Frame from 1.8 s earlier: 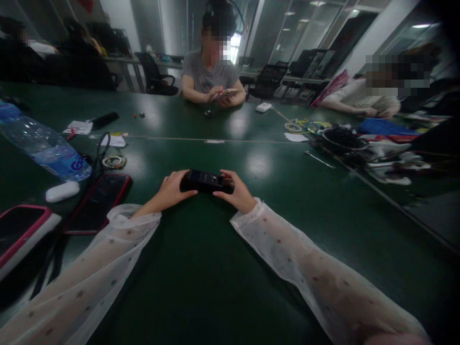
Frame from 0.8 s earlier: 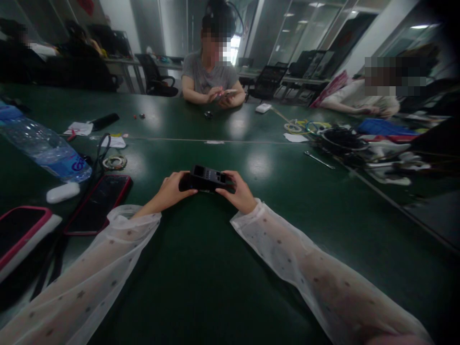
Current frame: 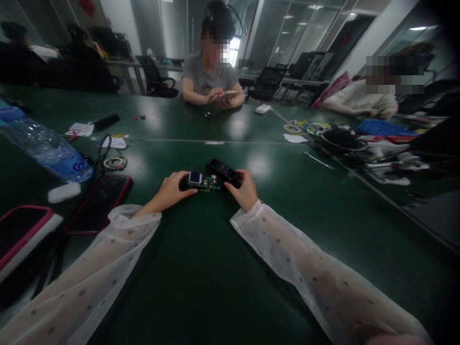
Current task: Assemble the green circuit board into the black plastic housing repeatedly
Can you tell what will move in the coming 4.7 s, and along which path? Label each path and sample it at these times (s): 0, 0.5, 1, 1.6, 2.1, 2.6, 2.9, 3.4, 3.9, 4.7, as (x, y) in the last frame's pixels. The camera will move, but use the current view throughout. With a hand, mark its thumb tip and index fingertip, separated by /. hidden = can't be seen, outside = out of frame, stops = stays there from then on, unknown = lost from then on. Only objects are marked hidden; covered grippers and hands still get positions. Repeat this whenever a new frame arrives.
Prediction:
black plastic housing cover: (224, 172) (221, 174) (223, 184) (223, 190) stops
green circuit board with small screen: (203, 182) (201, 182) (201, 191) (200, 198) stops
left hand: (196, 190)/(192, 175) (195, 191)/(191, 175) (194, 201)/(191, 183) (193, 210)/(188, 189) stops
right hand: (225, 183)/(234, 172) (224, 185)/(231, 172) (226, 196)/(230, 181) (224, 204)/(232, 182) (226, 202)/(227, 186) (225, 203)/(226, 186) (224, 203)/(227, 185) (225, 203)/(228, 187) (228, 202)/(231, 189) (225, 203)/(232, 185)

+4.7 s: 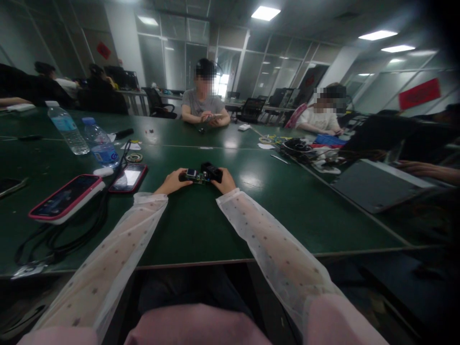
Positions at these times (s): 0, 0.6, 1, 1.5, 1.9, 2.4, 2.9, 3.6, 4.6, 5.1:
black plastic housing cover: (212, 172) (212, 171) (206, 167) (197, 175) (198, 174) (200, 175) (206, 169) (211, 173) (208, 166) (202, 173)
right hand: (213, 181)/(217, 169) (216, 177)/(220, 168) (211, 173)/(216, 162) (211, 171)/(213, 164) (207, 180)/(212, 167) (205, 183)/(208, 172) (209, 175)/(214, 168) (213, 179)/(217, 170) (210, 172)/(218, 163) (204, 180)/(209, 169)

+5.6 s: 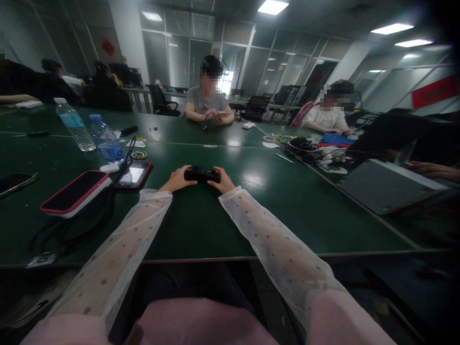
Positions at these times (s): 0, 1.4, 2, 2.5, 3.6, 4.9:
black plastic housing cover: (203, 173) (214, 170) (211, 171) (216, 170) (206, 169) (203, 174)
right hand: (207, 183)/(212, 167) (217, 177)/(221, 168) (218, 169)/(229, 153) (217, 175)/(222, 167) (213, 175)/(213, 164) (209, 183)/(211, 169)

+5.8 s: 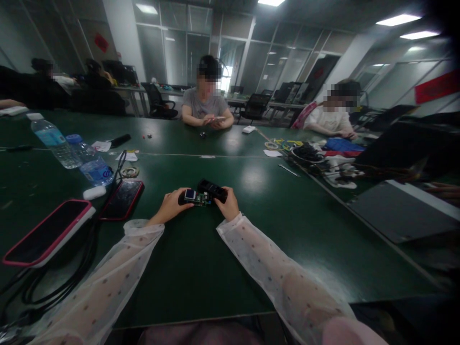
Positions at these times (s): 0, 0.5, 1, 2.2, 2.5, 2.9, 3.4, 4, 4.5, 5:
black plastic housing cover: (213, 191) (214, 191) (217, 186) (201, 198) (201, 197) (203, 195) (216, 190) (215, 191) (214, 192) (217, 188)
right hand: (215, 199)/(220, 189) (215, 200)/(221, 188) (218, 193)/(226, 184) (205, 207)/(210, 188) (206, 207)/(208, 192) (206, 203)/(211, 190) (217, 197)/(224, 188) (215, 201)/(223, 186) (216, 200)/(222, 188) (220, 195)/(226, 186)

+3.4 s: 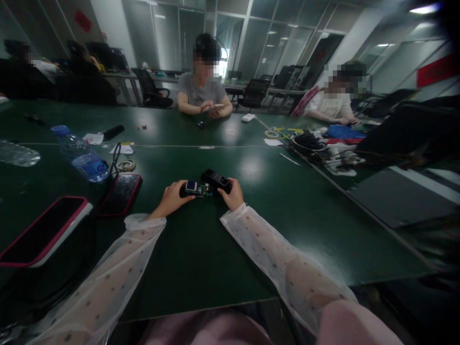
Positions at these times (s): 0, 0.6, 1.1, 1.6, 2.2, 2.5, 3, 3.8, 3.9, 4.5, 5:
black plastic housing cover: (217, 181) (216, 183) (216, 183) (218, 180) (206, 183) (203, 186) (199, 187) stops
left hand: (194, 196)/(189, 183) (193, 197)/(189, 179) (193, 197)/(190, 179) (193, 196)/(191, 180) (193, 196)/(189, 183) (194, 198)/(188, 177) (194, 197)/(190, 178) (193, 193)/(187, 177) (188, 188)/(182, 180) (179, 188)/(166, 192) (181, 192)/(166, 191)
right hand: (219, 188)/(226, 179) (217, 193)/(225, 177) (217, 191)/(223, 179) (221, 187)/(227, 177) (213, 192)/(216, 175) (211, 195)/(211, 178) (211, 194)/(219, 179) (221, 188)/(231, 199) (220, 189)/(231, 199) (218, 189)/(232, 198) (219, 188)/(234, 193)

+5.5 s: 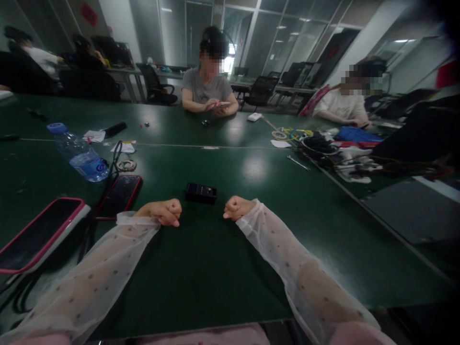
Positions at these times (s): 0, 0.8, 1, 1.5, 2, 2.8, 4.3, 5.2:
black plastic housing cover: (201, 193) (203, 193) (202, 193) (221, 179) (218, 187) (217, 186) (206, 184) (203, 192)
left hand: (177, 225)/(167, 209) (192, 203)/(188, 178) (193, 205)/(191, 182) (193, 200)/(193, 185) (194, 200)/(192, 186) (195, 200)/(192, 187) (194, 200)/(191, 187) (195, 202)/(190, 177)
right hand: (228, 216)/(239, 207) (211, 206)/(217, 181) (210, 205)/(212, 185) (221, 189)/(232, 178) (220, 196)/(227, 185) (222, 195)/(225, 180) (216, 195)/(218, 177) (209, 203)/(214, 183)

